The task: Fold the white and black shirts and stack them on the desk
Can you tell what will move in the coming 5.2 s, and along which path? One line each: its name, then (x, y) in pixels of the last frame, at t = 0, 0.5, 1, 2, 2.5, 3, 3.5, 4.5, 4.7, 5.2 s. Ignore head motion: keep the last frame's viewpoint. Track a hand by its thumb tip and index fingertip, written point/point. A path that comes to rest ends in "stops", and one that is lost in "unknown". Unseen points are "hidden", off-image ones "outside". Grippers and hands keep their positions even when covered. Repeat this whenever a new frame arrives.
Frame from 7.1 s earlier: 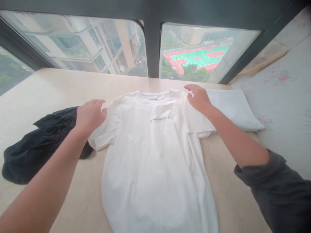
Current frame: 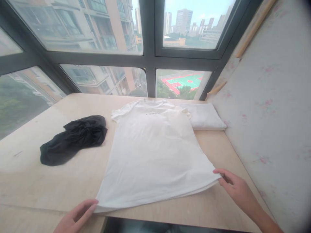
white T-shirt with small chest lettering: (155, 148) (152, 152) (152, 155) (150, 151) (150, 149) (150, 148) (149, 147) stops
right hand: (219, 177)/(214, 174) (218, 210)/(212, 205) (202, 127)/(202, 125) (194, 104)/(195, 107) (186, 106)/(186, 105) (181, 121)/(179, 117) (181, 105)/(183, 111) (187, 102)/(187, 100) (189, 103)/(189, 102) (194, 104)/(191, 102)

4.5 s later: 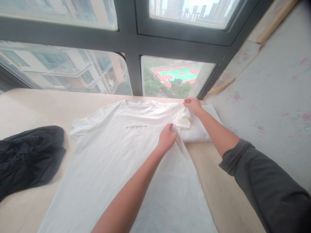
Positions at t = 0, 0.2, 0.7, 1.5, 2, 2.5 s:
left hand: (174, 134)/(174, 125) (174, 134)/(175, 126) (184, 127)/(186, 128) (180, 129)/(180, 126) (170, 147)/(171, 145) (195, 172)/(192, 163)
right hand: (184, 104)/(183, 101) (186, 106)/(186, 105) (193, 108)/(189, 105) (185, 100)/(182, 95) (172, 109)/(168, 107) (171, 109)/(167, 109)

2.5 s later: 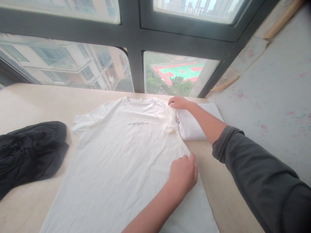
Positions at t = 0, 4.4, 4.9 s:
white T-shirt with small chest lettering: (135, 165) (113, 171) (113, 184)
right hand: (173, 107)/(169, 106) (141, 101)/(141, 99) (143, 118)/(144, 111)

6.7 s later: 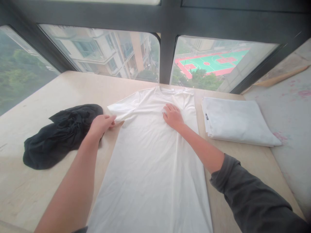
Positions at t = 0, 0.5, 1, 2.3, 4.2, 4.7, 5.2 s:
white T-shirt with small chest lettering: (157, 153) (157, 151) (155, 149) (155, 152) (165, 157) (174, 158) (174, 163)
right hand: (165, 113)/(163, 108) (165, 113)/(163, 108) (165, 113)/(163, 108) (159, 103)/(158, 100) (156, 90)/(153, 88) (173, 103)/(171, 98) (183, 126)/(179, 117)

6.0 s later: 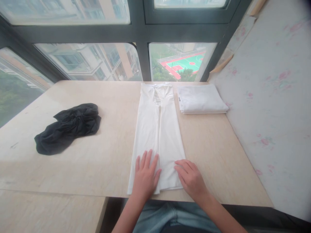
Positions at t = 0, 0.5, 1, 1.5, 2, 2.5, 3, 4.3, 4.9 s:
white T-shirt with small chest lettering: (157, 133) (157, 133) (157, 133) (157, 133) (157, 133) (158, 131) (157, 132) (159, 140) (159, 140)
left hand: (158, 169)/(158, 156) (156, 163)/(155, 151) (157, 165)/(155, 151) (151, 124)/(155, 121) (150, 92)/(151, 92) (165, 87)/(163, 87) (153, 85)/(155, 85) (150, 101)/(151, 95) (160, 182)/(162, 163)
right hand: (181, 171)/(172, 169) (180, 166)/(173, 166) (172, 179)/(165, 166) (177, 177)/(170, 169) (176, 152)/(173, 155) unknown

